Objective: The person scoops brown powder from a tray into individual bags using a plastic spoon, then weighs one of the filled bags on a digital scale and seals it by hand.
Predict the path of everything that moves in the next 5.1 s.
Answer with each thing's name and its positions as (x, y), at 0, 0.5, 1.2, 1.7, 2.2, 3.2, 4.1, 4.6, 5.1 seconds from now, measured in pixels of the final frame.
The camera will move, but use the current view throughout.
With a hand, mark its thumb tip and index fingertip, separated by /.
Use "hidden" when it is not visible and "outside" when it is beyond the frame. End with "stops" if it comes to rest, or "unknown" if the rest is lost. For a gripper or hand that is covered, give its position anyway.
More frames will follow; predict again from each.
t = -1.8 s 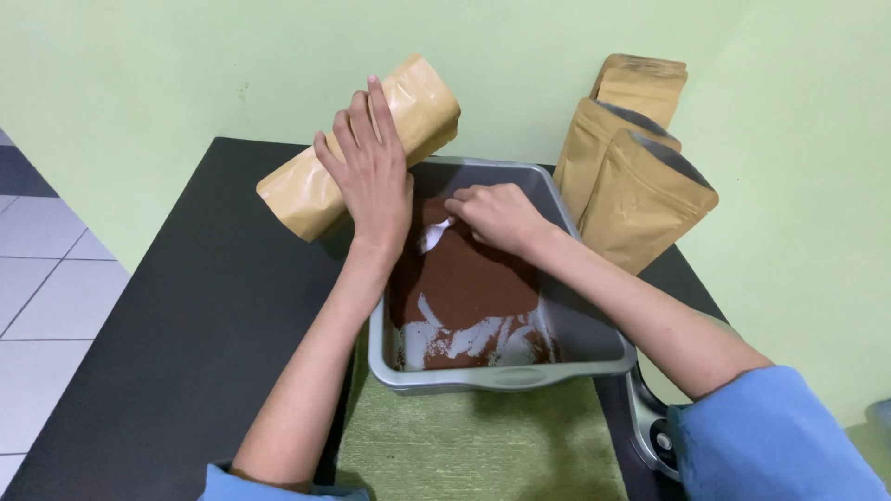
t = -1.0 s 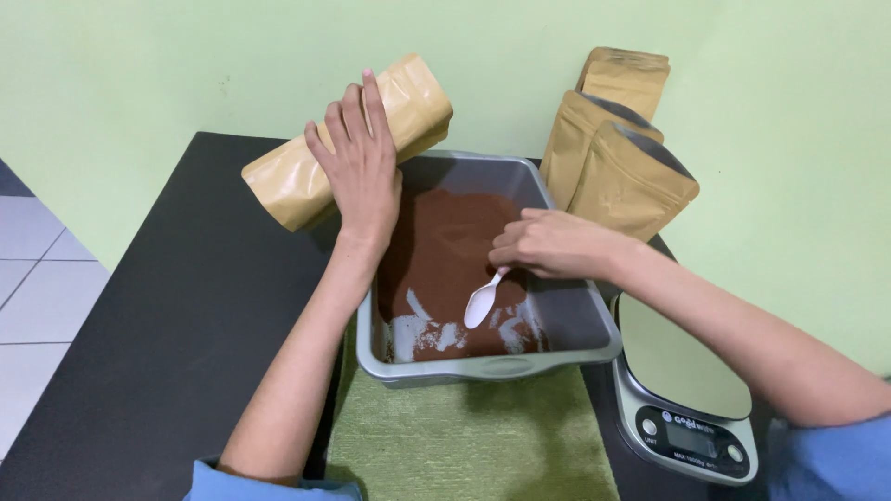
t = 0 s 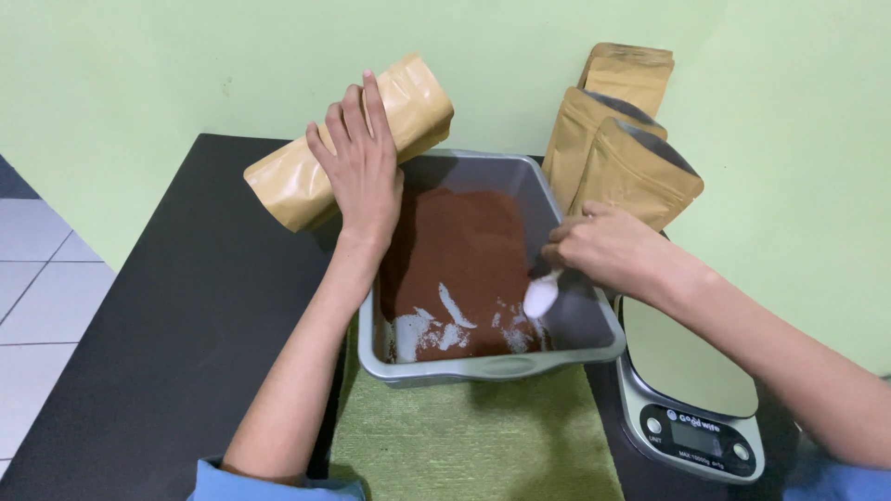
white plastic spoon: (544, 289) (420, 284) (466, 261) (452, 273) (488, 276) (463, 212) (506, 220) (451, 246) (470, 198)
left hand: (351, 146)/(363, 73) (355, 149)/(366, 74) (361, 156)/(366, 76) (360, 156)/(365, 75) (356, 157)/(362, 75) (383, 177)/(365, 86) (384, 177)/(365, 85) (355, 147)/(366, 77) (355, 144)/(365, 77)
right hand: (566, 260)/(554, 267) (468, 267)/(455, 266) (508, 246)/(503, 247) (496, 261)/(478, 254) (526, 254)/(511, 254) (471, 212)/(468, 210) (542, 231)/(536, 219) (503, 259)/(490, 253) (521, 208)/(517, 205)

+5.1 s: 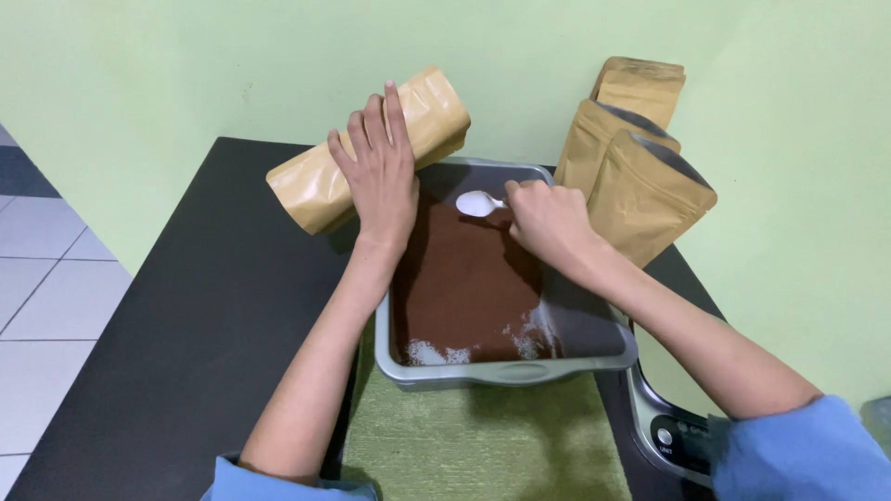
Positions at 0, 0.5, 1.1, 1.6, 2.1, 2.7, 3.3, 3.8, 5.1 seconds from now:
kraft paper pouch: (369, 150) (368, 147) (367, 150) (367, 150) (369, 150) (371, 140) (447, 111) (477, 166) (449, 107)
white plastic spoon: (482, 203) (439, 208) (443, 205) (476, 215) (515, 225) (472, 245) (520, 200) (607, 101) (486, 251)
left hand: (371, 148)/(384, 82) (369, 150)/(384, 80) (399, 183)/(383, 92) (398, 182)/(385, 92) (402, 184)/(385, 94) (414, 163)/(375, 72) (478, 134)/(407, 67) (508, 196)/(457, 131) (484, 136)/(409, 71)
right hand: (533, 213)/(529, 211) (466, 195)/(458, 201) (469, 204)/(473, 205) (512, 218)/(512, 211) (535, 232)/(536, 228) (479, 236)/(476, 246) (547, 189)/(554, 215) (649, 102)/(657, 125) (497, 244)/(503, 258)

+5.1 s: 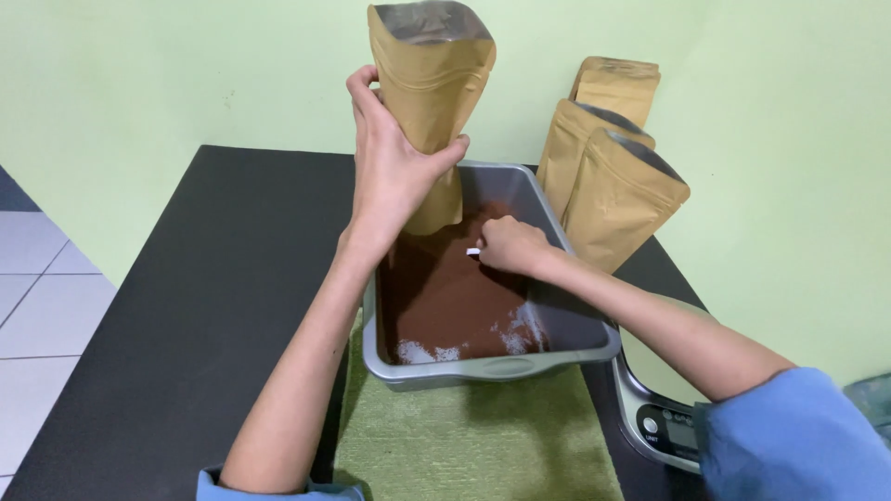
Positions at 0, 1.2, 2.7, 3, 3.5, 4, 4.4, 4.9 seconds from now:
kraft paper pouch: (429, 111) (464, 171) (416, 103) (420, 105) (445, 144) (476, 178) (459, 164) (422, 98)
white plastic spoon: (473, 252) (576, 89) (449, 258) (454, 251) (541, 156) (542, 106) (558, 58) (491, 258)
left hand: (465, 139)/(388, 78) (494, 197)/(443, 139) (455, 130)/(367, 59) (456, 134)/(374, 63) (477, 161)/(415, 107) (506, 203)/(456, 144) (490, 184)/(438, 129) (455, 123)/(372, 68)
right hand: (484, 245)/(491, 258) (622, 90)/(625, 111) (456, 254)/(458, 260) (464, 242)/(464, 255) (570, 149)/(576, 180) (570, 87)/(577, 123) (621, 57)/(621, 67) (514, 252)/(522, 257)

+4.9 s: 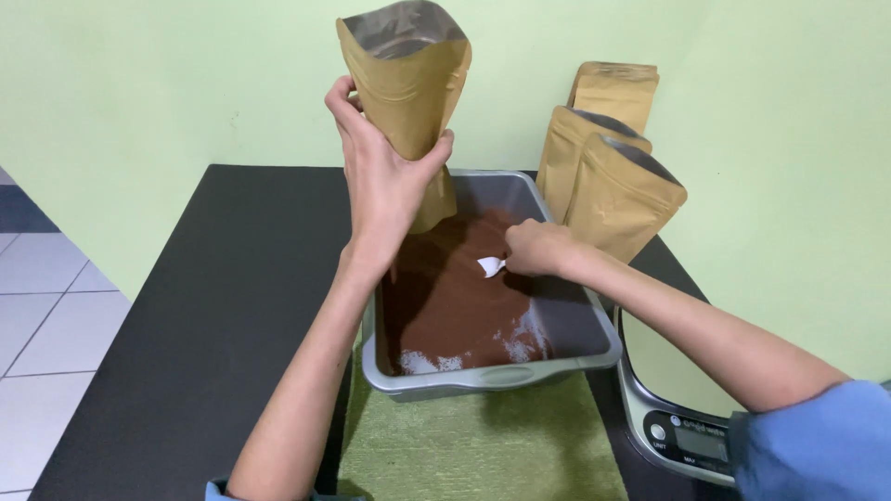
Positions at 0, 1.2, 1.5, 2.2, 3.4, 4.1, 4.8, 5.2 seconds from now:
kraft paper pouch: (414, 111) (440, 154) (461, 180) (435, 157) (394, 111) (452, 179) (429, 155) (407, 119)
white plastic spoon: (493, 266) (541, 157) (571, 83) (553, 70) (449, 260) (578, 92) (556, 101) (490, 288)
left hand: (448, 135)/(364, 85) (478, 181)/(408, 110) (493, 201)/(439, 148) (469, 167)/(405, 120) (432, 120)/(344, 76) (482, 199)/(431, 144) (460, 168)/(397, 117) (443, 132)/(363, 85)
right hand: (516, 259)/(525, 264) (579, 159)/(577, 177) (620, 82)/(625, 106) (635, 83)/(617, 88) (465, 248)/(471, 272) (619, 98)/(620, 115) (634, 119)/(627, 123) (509, 273)/(520, 274)

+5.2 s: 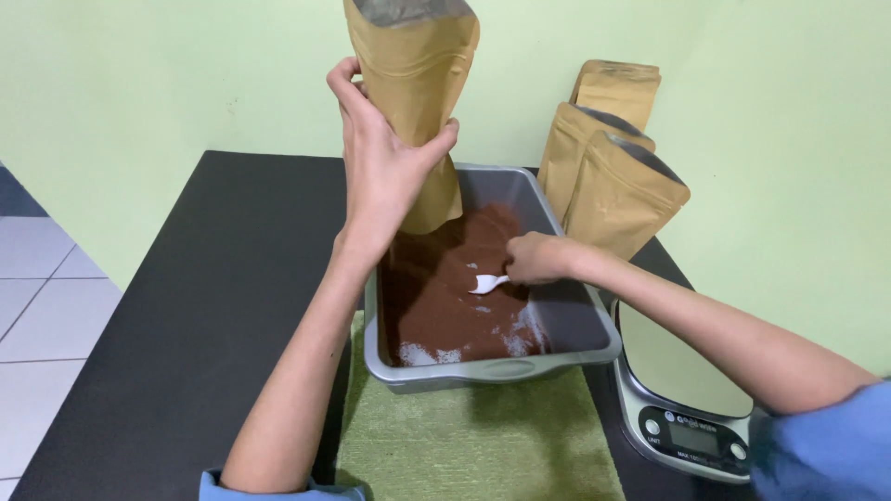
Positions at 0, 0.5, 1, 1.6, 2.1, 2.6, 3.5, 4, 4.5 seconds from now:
kraft paper pouch: (416, 109) (423, 116) (438, 131) (468, 180) (452, 162) (421, 113) (409, 121) (446, 147) (479, 186)
white plastic spoon: (490, 283) (441, 255) (497, 197) (571, 102) (540, 69) (501, 282) (463, 232) (558, 122) (550, 118)
left hand: (452, 123)/(373, 72) (457, 129)/(376, 75) (471, 153)/(408, 91) (497, 203)/(449, 147) (484, 179)/(428, 122) (454, 132)/(378, 78) (445, 131)/(368, 81) (480, 164)/(417, 110) (503, 211)/(461, 152)
right hand: (510, 269)/(520, 270) (447, 249)/(449, 262) (524, 192)/(521, 214) (627, 102)/(609, 120) (619, 74)/(611, 75) (521, 272)/(530, 276) (464, 230)/(464, 243) (593, 123)/(591, 142) (577, 102)/(577, 127)

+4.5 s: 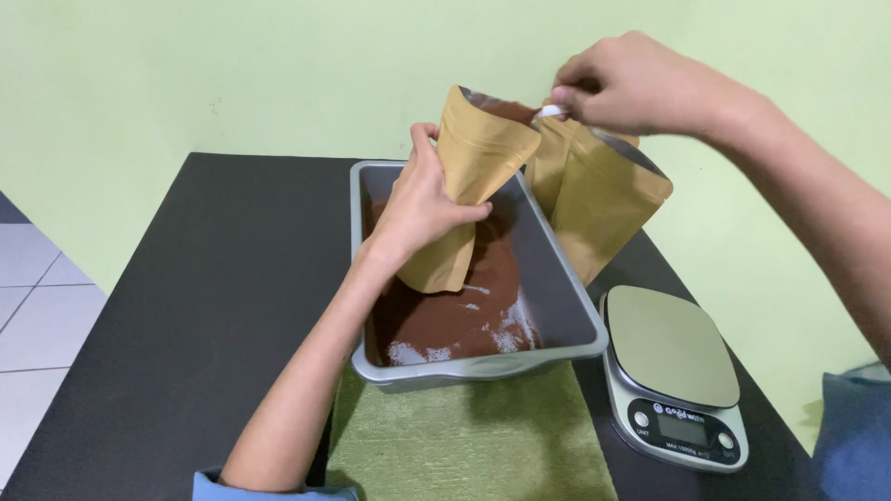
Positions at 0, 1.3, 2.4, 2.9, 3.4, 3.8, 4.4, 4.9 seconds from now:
kraft paper pouch: (465, 182) (405, 115) (448, 180) (448, 178) (397, 115) (401, 119) (403, 125) (436, 157)
white plastic spoon: (535, 113) (416, 250) (558, 93) (487, 102) (488, 303) (436, 252) (453, 223) (540, 130)
left hand: (490, 207)/(447, 148) (438, 130)/(352, 72) (476, 200)/(426, 147) (477, 199)/(427, 146) (431, 130)/(350, 79) (433, 130)/(351, 79) (434, 137)/(358, 85) (470, 173)/(408, 121)
right hand: (562, 96)/(563, 121) (416, 240)/(420, 253) (590, 89)/(605, 119) (550, 90)/(535, 104) (518, 283)/(523, 297) (448, 247)/(444, 257) (459, 217)/(463, 236) (579, 134)/(576, 154)

